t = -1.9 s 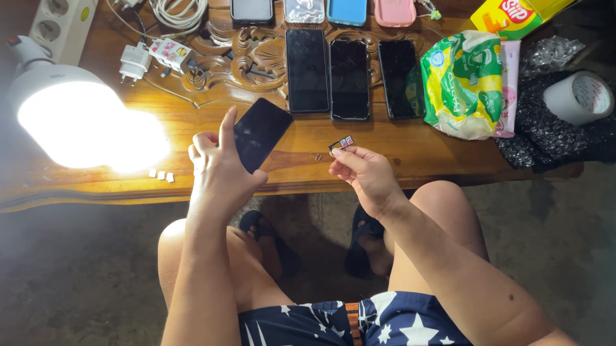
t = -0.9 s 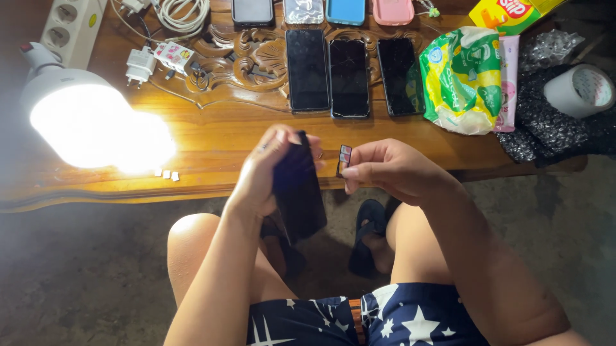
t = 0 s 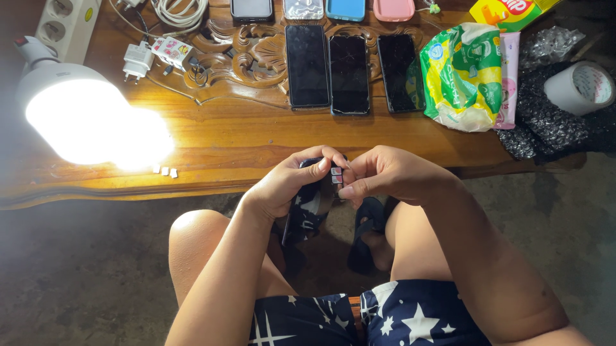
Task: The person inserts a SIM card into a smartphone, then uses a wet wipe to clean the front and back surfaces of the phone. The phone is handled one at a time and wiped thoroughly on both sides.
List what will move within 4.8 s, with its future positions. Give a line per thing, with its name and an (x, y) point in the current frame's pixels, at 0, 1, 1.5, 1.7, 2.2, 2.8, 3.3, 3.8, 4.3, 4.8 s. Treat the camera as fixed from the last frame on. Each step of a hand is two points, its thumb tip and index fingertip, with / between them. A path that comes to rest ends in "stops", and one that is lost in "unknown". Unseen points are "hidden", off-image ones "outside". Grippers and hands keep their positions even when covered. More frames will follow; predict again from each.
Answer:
black smartphone with blue edges: (308, 200) (308, 188) (307, 184) (291, 161) (277, 148) (279, 151) (279, 150) (276, 150) stops
SIM tray with SIM card: (338, 179) (324, 151) (326, 145) (336, 149) (332, 185) stops
left hand: (325, 160)/(340, 164) (309, 139)/(323, 141) (296, 133)/(319, 128) (218, 104)/(265, 105) (208, 115)/(245, 101) (212, 112)/(249, 99) (212, 111)/(249, 99) (206, 106)/(243, 97) (197, 103)/(237, 96) (192, 99)/(236, 97)
right hand: (347, 194)/(345, 197) (342, 160)/(340, 169) (344, 155)/(341, 163) (356, 158)/(351, 162) (352, 195)/(347, 198) (348, 198)/(345, 203) (349, 197)/(346, 203) (346, 196)/(344, 200) (342, 193)/(339, 197) (341, 190)/(339, 194)

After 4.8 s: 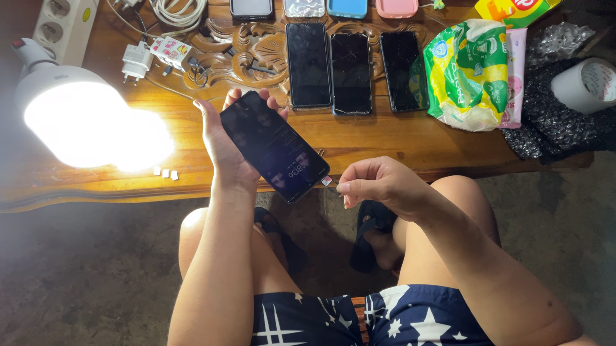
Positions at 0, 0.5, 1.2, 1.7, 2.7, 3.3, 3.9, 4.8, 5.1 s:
black smartphone with blue edges: (274, 147) (275, 146) (279, 146) (295, 124) (316, 114) (313, 108) (304, 109) (307, 115) (308, 117)
SIM tray with SIM card: (330, 183) (333, 172) (333, 170) (358, 143) (383, 132) (384, 129) (373, 130) (378, 134) hidden
left hand: (192, 99)/(236, 96) (199, 111)/(240, 105) (199, 109)/(241, 100) (243, 107)/(241, 80) (284, 120)/(253, 68) (299, 115)/(250, 61) (284, 117)/(245, 60) (290, 134)/(247, 61) (295, 138)/(246, 62)
right hand: (343, 189)/(341, 193) (349, 168)/(345, 177) (347, 163)/(341, 171) (375, 139)/(371, 148) (395, 127)/(389, 138) (398, 123)/(389, 138) (387, 124)/(378, 138) (387, 131)/(364, 138) (386, 131)/(367, 141)

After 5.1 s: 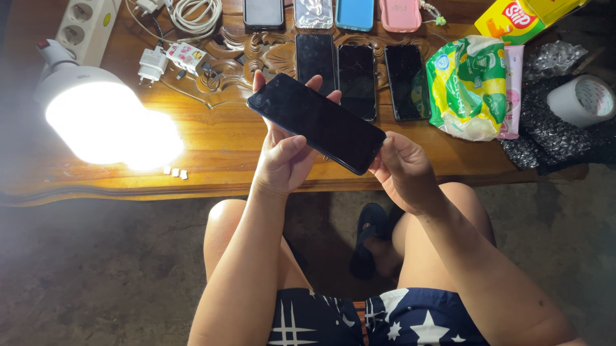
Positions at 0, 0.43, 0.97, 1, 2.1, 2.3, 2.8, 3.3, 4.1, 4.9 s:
black smartphone with blue edges: (316, 124) (314, 126) (344, 131) (347, 132) (269, 114) (275, 127) (280, 139) (288, 152) (293, 150) (293, 146)
left hand: (305, 143)/(259, 71) (285, 131)/(258, 75) (274, 116)/(284, 93) (282, 120)/(288, 85) (242, 125)/(256, 110) (254, 138)/(262, 122) (260, 149)/(266, 133) (270, 163)/(278, 143) (273, 158)/(283, 140) (271, 154)/(282, 139)
right hand: (389, 141)/(371, 149) (385, 136)/(359, 134) (409, 110)/(383, 118) (410, 107)/(384, 116) (343, 119)/(329, 124) (319, 145)/(315, 146) (326, 159)/(331, 152) (323, 157)/(329, 156) (326, 159)/(329, 151) (330, 157)/(336, 157)

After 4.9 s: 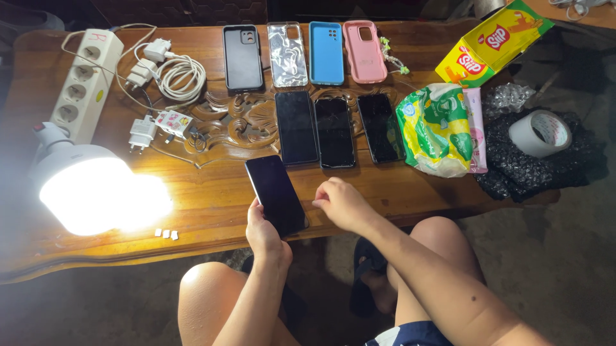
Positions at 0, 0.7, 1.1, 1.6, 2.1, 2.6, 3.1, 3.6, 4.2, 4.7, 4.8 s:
black smartphone with blue edges: (276, 196) (278, 194) (276, 185) (273, 197) (266, 191) (269, 188) (264, 181) stops
pink baby wipes pack: (475, 130) (475, 130) (475, 130) (475, 130) (476, 138) (492, 119) (480, 96) (339, 176) (319, 187) (308, 182) (306, 182)
green and yellow tissue pack: (435, 130) (435, 130) (435, 130) (435, 130) (435, 130) (444, 126) (438, 148) stops
left hand: (257, 206)/(266, 189) (263, 203)/(266, 188) (265, 198)/(271, 192) (265, 199)/(263, 187) (278, 204)/(241, 197) (277, 202)/(247, 192) (296, 181)/(287, 160) (319, 185)/(322, 169) (315, 177)/(319, 173) (307, 177)/(314, 177) (306, 177)/(313, 176)
right hand: (315, 201)/(321, 200) (260, 174)/(264, 168) (195, 188)/(200, 185) (239, 153)/(237, 151) (476, 118)/(483, 108) (507, 111)/(517, 93) (511, 102)/(532, 76) (347, 204)/(351, 169) (338, 183)/(342, 169) (324, 193)/(328, 188) (324, 194)/(328, 190)

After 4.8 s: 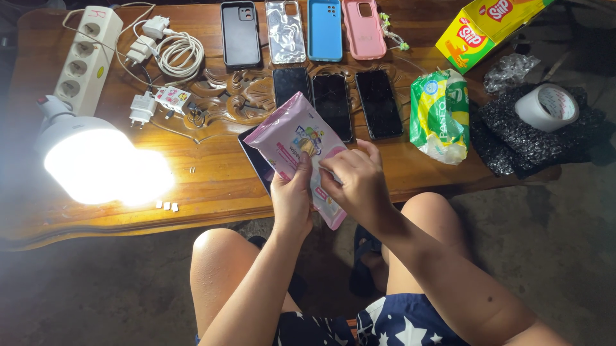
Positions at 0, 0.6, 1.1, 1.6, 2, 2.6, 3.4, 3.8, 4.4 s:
pink baby wipes pack: (302, 159) (302, 155) (303, 154) (302, 154) (304, 158) (305, 164) (312, 167) (316, 166) (276, 152)
white wet wipe: hidden hidden hidden hidden (322, 165) (324, 164) (361, 150) (396, 146) (521, 141)
left hand: (303, 155)/(310, 156) (304, 157)/(313, 159) (306, 157)/(313, 156) (308, 157)/(316, 154) (304, 156)/(313, 155) (301, 155)/(306, 152) (308, 154)/(310, 154) (310, 154)/(315, 155) (268, 148)/(274, 144)
right hand: (321, 173)/(325, 168) (320, 175)/(325, 172) (323, 173)/(325, 171) (320, 169)/(322, 168) (325, 172)/(331, 169) (340, 163)/(340, 161) (399, 142)/(407, 132) (467, 134)/(472, 127) (553, 107)/(543, 104)

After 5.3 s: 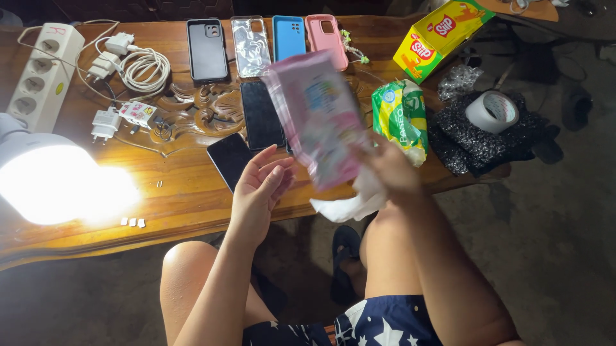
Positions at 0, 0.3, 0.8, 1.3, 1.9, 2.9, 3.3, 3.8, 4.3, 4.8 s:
black smartphone with blue edges: (231, 161) (231, 161) (231, 161) (231, 161) (231, 161) (243, 168) (275, 183) (319, 211) (314, 204) (303, 214)
pink baby wipes pack: (318, 119) (435, 94) (442, 110) (432, 115) (440, 104) stops
white wet wipe: (356, 199) (435, 174) (448, 176) (437, 185) (420, 189) (362, 173) (372, 180) (374, 179) (332, 201) (354, 144)
left hand: (277, 168)/(277, 149) (269, 165)/(270, 151) (317, 182)/(319, 166) (380, 166)/(401, 151) (382, 167)/(401, 153) (271, 182)/(209, 140) (298, 198)/(231, 167) (284, 198)/(339, 199) (279, 191)/(328, 198) (263, 197)/(316, 194)
right hand: (353, 147)/(351, 139) (457, 122)/(451, 120) (459, 129)/(456, 127) (427, 146)/(426, 134) (404, 156)/(398, 142) (375, 137)/(362, 124) (403, 148)/(384, 109) (402, 157)/(400, 131) (337, 224)/(327, 212) (357, 143)/(354, 132)

